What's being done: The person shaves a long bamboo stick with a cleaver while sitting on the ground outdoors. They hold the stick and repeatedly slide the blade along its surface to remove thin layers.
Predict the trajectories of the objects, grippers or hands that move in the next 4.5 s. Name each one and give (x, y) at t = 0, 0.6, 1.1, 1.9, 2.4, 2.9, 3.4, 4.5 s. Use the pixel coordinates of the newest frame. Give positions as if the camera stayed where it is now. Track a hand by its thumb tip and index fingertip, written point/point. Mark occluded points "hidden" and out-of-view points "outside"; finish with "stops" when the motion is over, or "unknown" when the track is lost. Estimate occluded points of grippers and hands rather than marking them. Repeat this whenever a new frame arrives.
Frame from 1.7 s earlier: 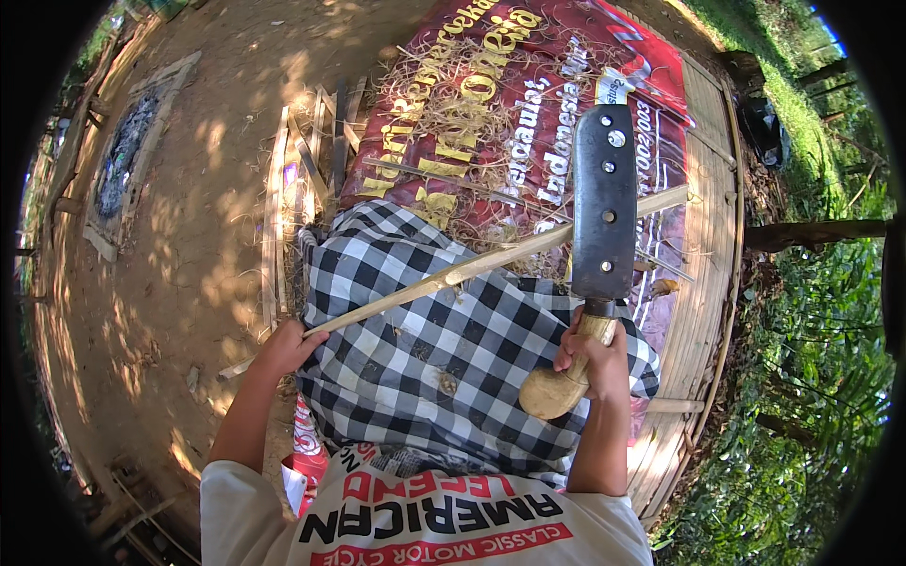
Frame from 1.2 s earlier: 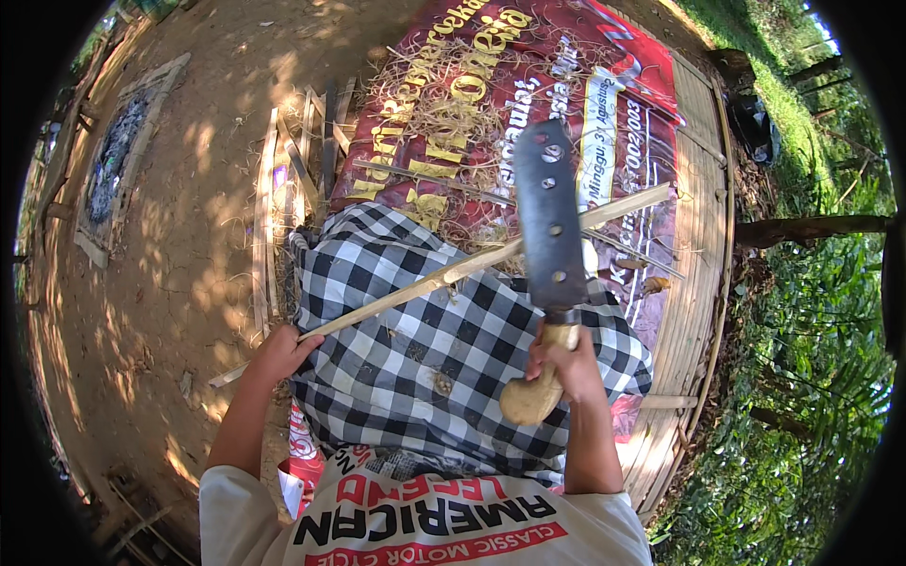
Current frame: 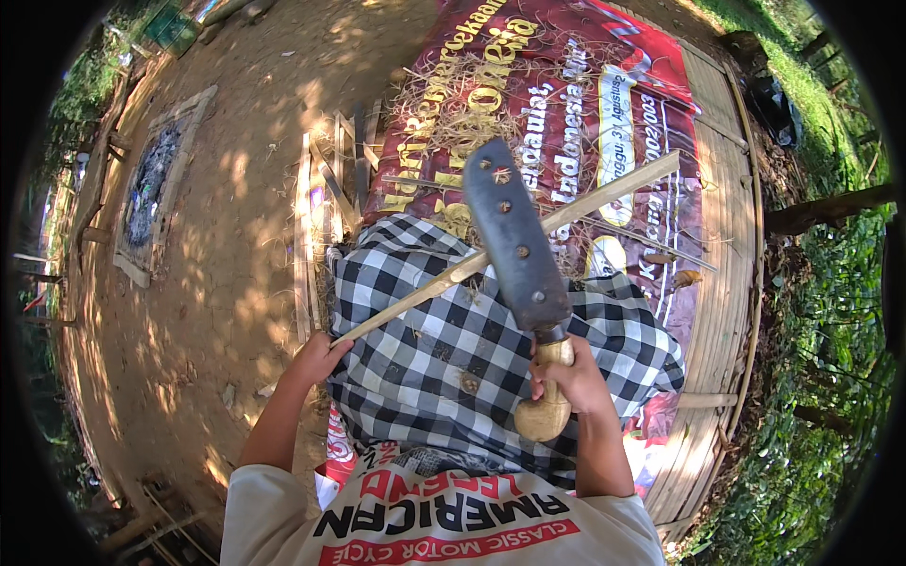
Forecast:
cleaver with perforated blade and wooden handle: (535, 290) (536, 288) (628, 267) (577, 266) (573, 246) (568, 255) (484, 304) (540, 283)
long flat bamboo stick: (460, 272) (474, 270) (466, 291) (465, 285) (455, 277) (468, 281) (444, 295) (449, 294)
left hand: (350, 343)/(330, 353) (346, 346)/(332, 353) (353, 351)/(333, 357) (356, 352)/(339, 355) (360, 356)/(344, 363) (364, 355)/(344, 363) (361, 354)/(341, 361) (339, 360)/(324, 368)
right hand: (538, 372)/(533, 354) (533, 364)/(538, 354) (590, 331)/(600, 321) (571, 343)/(576, 330) (559, 329)/(564, 316) (541, 335)/(546, 322) (497, 379)/(499, 363) (568, 327)/(594, 292)

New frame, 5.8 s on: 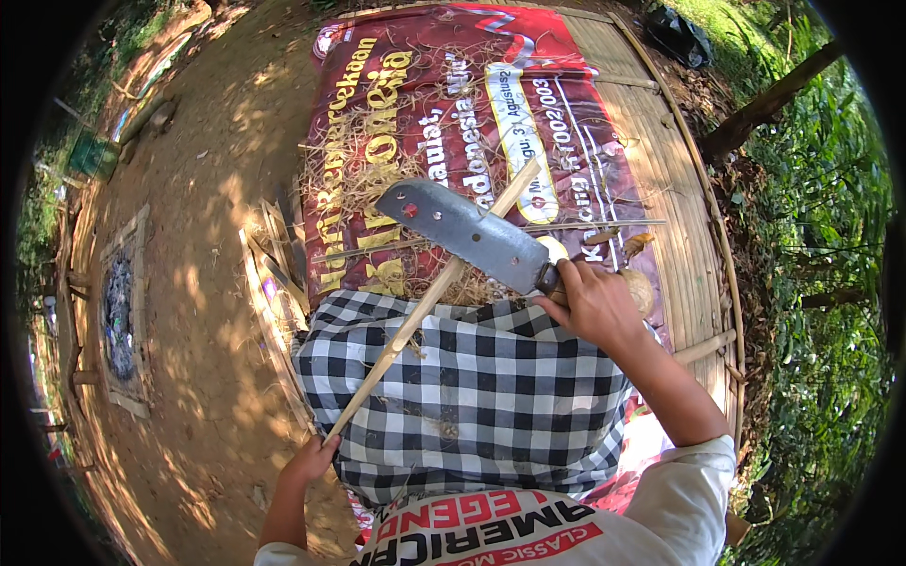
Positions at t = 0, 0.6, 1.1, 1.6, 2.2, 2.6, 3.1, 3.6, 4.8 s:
cleaver with perforated blade and wooden handle: (510, 255) (503, 265) (591, 232) (614, 240) (426, 310) (422, 313) (471, 284) (508, 296) (511, 317)
long flat bamboo stick: (408, 331) (408, 333) (408, 314) (398, 336) (404, 339) (403, 343) (413, 352) (419, 363) (429, 363)
left hand: (336, 436)/(324, 444) (335, 434)/(322, 439) (335, 432)/(323, 437) (347, 452)/(342, 460) (348, 455)/(346, 463) (347, 455)/(350, 467) (341, 447)/(338, 457) (337, 447)/(326, 457) (345, 448)/(336, 456)
right hand: (538, 301)/(569, 269) (532, 310)/(560, 281) (608, 276)/(633, 264) (600, 305)/(610, 297) (465, 370)/(484, 335) (460, 367)/(477, 335) (492, 348)/(494, 342) (528, 342)/(519, 337) (524, 389)/(525, 374)

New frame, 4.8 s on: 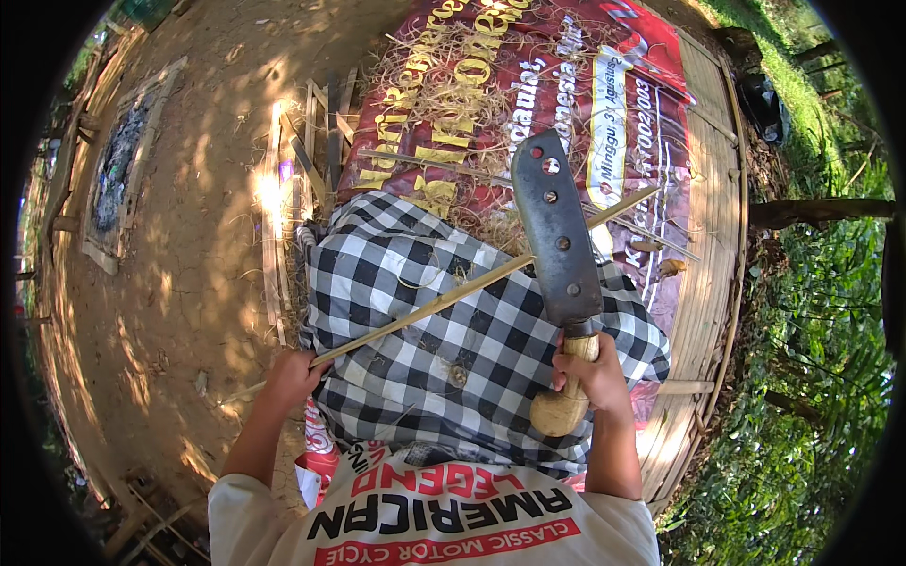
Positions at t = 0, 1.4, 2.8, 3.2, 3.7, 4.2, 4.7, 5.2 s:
cleaver with perforated blade and wooden handle: (569, 286) (610, 262) (552, 299) (522, 328) (493, 329) (559, 291) (499, 331) (490, 326)
long flat bamboo stick: (444, 300) (437, 289) (446, 280) (434, 296) (424, 298) (424, 286) (425, 291) (416, 292)
right hand: (555, 361)/(560, 347) (573, 343)/(573, 326) (550, 376)/(549, 363) (542, 406)/(530, 389) (505, 407)/(502, 392) (535, 380)/(535, 365) (518, 416)/(503, 398) (502, 408)/(495, 390)

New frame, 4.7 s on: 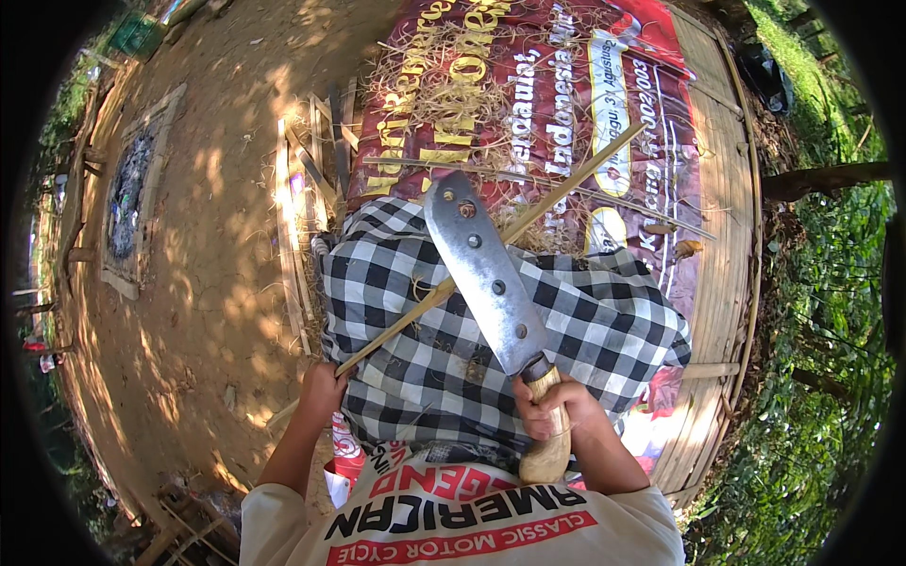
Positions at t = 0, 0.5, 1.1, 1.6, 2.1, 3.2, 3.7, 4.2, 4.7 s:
cleaver with perforated blade and wooden handle: (512, 325) (505, 321) (496, 325) (503, 325) (512, 324) (570, 243) (560, 226) (582, 200) (576, 201)
long flat bamboo stick: (442, 291) (433, 292) (425, 298) (432, 292) (437, 283) (452, 281) (453, 271) (447, 265) (445, 264)
right hand: (536, 410)/(520, 392) (521, 402)/(514, 385) (520, 393)/(522, 381) (524, 404)/(516, 388) (527, 402)/(531, 390) (629, 284)/(637, 266) (614, 266)/(624, 250) (628, 248)/(636, 233) (631, 242)/(640, 229)

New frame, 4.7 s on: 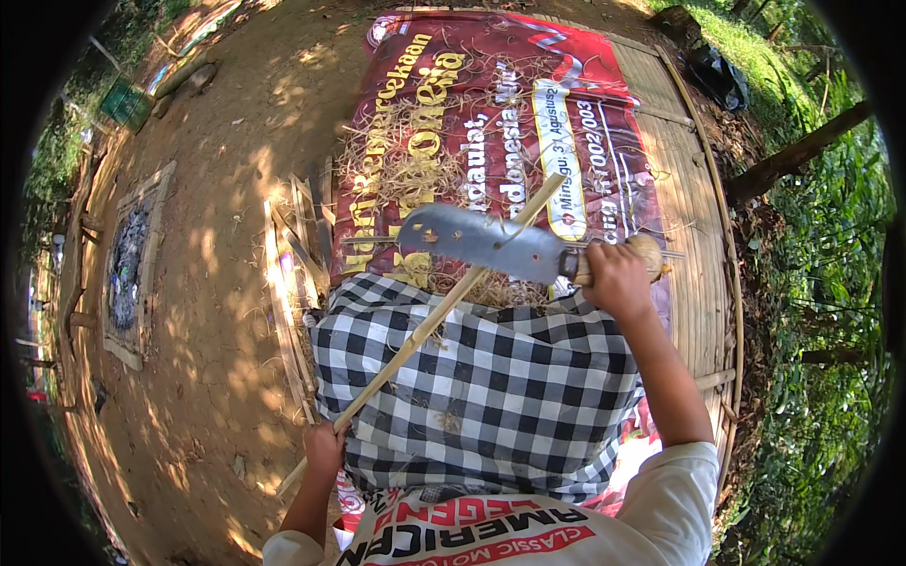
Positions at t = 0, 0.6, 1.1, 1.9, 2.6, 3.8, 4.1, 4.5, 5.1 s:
cleaver with perforated blade and wooden handle: (528, 255) (567, 220) (579, 252) (673, 184) (626, 227) (649, 262) (621, 254) (522, 348) (487, 341)
long flat bamboo stick: (426, 328) (434, 318) (434, 329) (422, 303) (423, 289) (377, 315) (341, 362) (339, 406) (406, 288)
left hand: (349, 423)/(334, 431) (347, 418)/(332, 428) (344, 415)/(328, 424) (352, 415)/(338, 424) (361, 394)/(350, 403) (347, 353)/(332, 331) (327, 381)/(316, 356) (333, 413)/(317, 393) (331, 259)/(310, 235)
right hand: (587, 282)/(591, 268) (607, 259)/(617, 248) (616, 287)/(637, 270) (676, 248)/(688, 246) (626, 319)/(634, 317) (615, 399)/(633, 389) (616, 387)/(638, 372) (547, 447)/(560, 423) (496, 445)/(509, 426)

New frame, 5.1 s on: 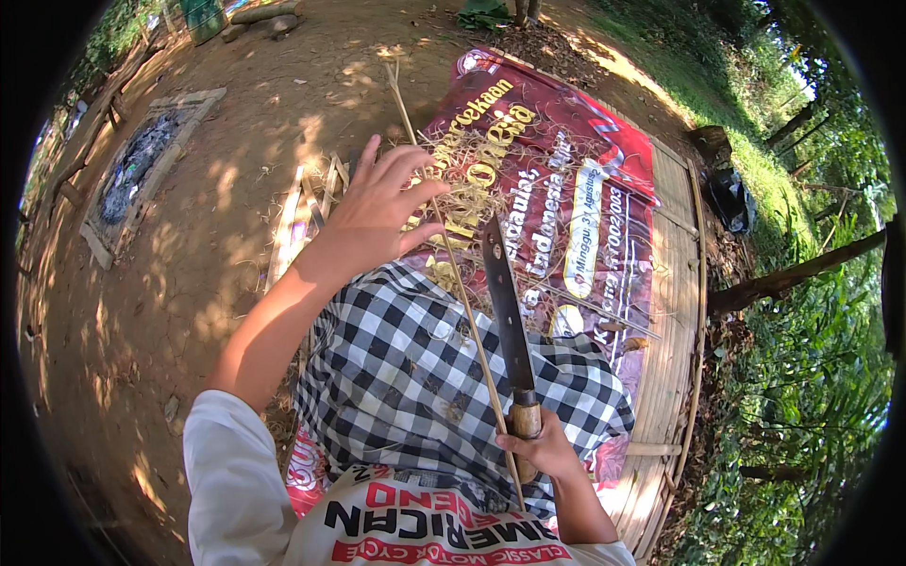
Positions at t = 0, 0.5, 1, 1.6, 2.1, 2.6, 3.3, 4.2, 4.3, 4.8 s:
cleaver with perforated blade and wooden handle: (514, 347) (552, 333) (603, 283) (569, 308) (408, 345) (484, 286) (496, 267) (526, 260) (468, 291) (570, 248)
long flat bamboo stick: (460, 283) (505, 315) (486, 229) (453, 191) (443, 287) (440, 292) (451, 284) (476, 266) (474, 259) (484, 273)
left hand: (440, 228)/(433, 202) (515, 380)/(517, 402) (498, 246)/(499, 253) (349, 304)/(334, 313) (383, 387)/(358, 394) (384, 388)/(356, 398) (380, 388)/(345, 397) (378, 388)/(343, 392) stops
right hand: (498, 438)/(511, 425) (518, 401)/(531, 396) (561, 363)/(573, 355) (546, 403)/(562, 399) (462, 390)/(467, 369) (514, 333)/(524, 320) (522, 313)/(530, 301) (544, 308)/(555, 298) (513, 328)/(521, 313) (584, 297)/(594, 291)

